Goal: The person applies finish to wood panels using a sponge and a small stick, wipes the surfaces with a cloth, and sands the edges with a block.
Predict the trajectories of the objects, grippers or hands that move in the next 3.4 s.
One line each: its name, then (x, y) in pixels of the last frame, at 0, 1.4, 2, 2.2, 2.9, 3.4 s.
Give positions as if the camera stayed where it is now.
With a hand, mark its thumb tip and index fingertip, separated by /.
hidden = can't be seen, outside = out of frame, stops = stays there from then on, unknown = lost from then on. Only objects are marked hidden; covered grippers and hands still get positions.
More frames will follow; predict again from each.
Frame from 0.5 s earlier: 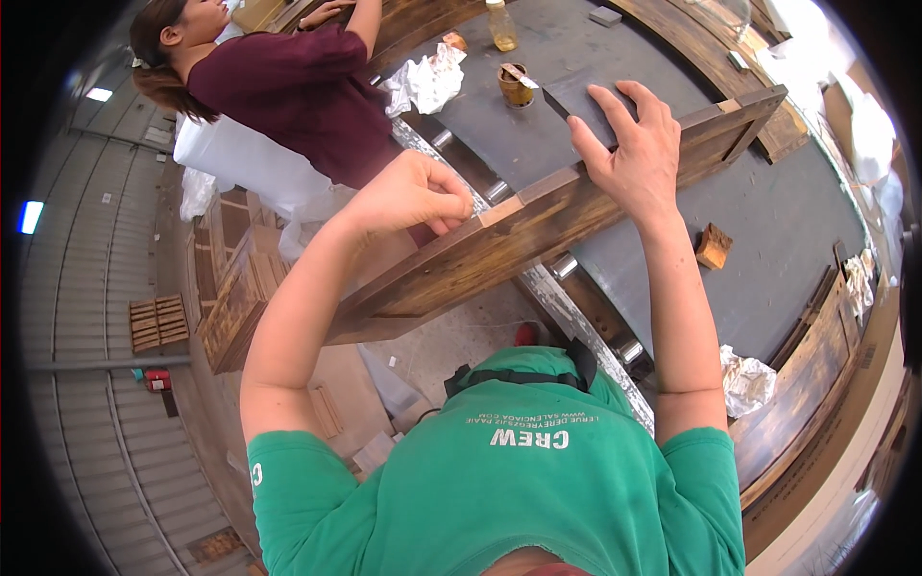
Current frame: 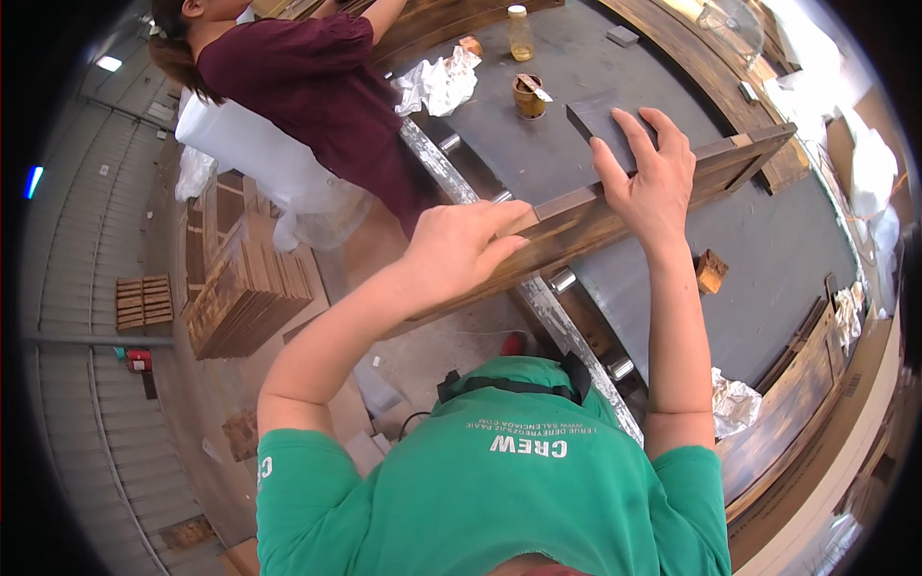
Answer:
dark stained wooden panel: (555, 238) (480, 262) (492, 242) stops
dark gray sanding block: (605, 130) (534, 163) (636, 189) (566, 199) (528, 147) (584, 186)
left hand: (521, 245)/(522, 213) (530, 228)/(512, 226) (525, 212)/(510, 208) (515, 205)/(503, 198) stops
right hand: (600, 146)/(621, 116) (537, 175)/(548, 147) (613, 226)/(626, 183) (560, 230)/(559, 194) (529, 169)/(527, 146) (591, 215)/(584, 176)

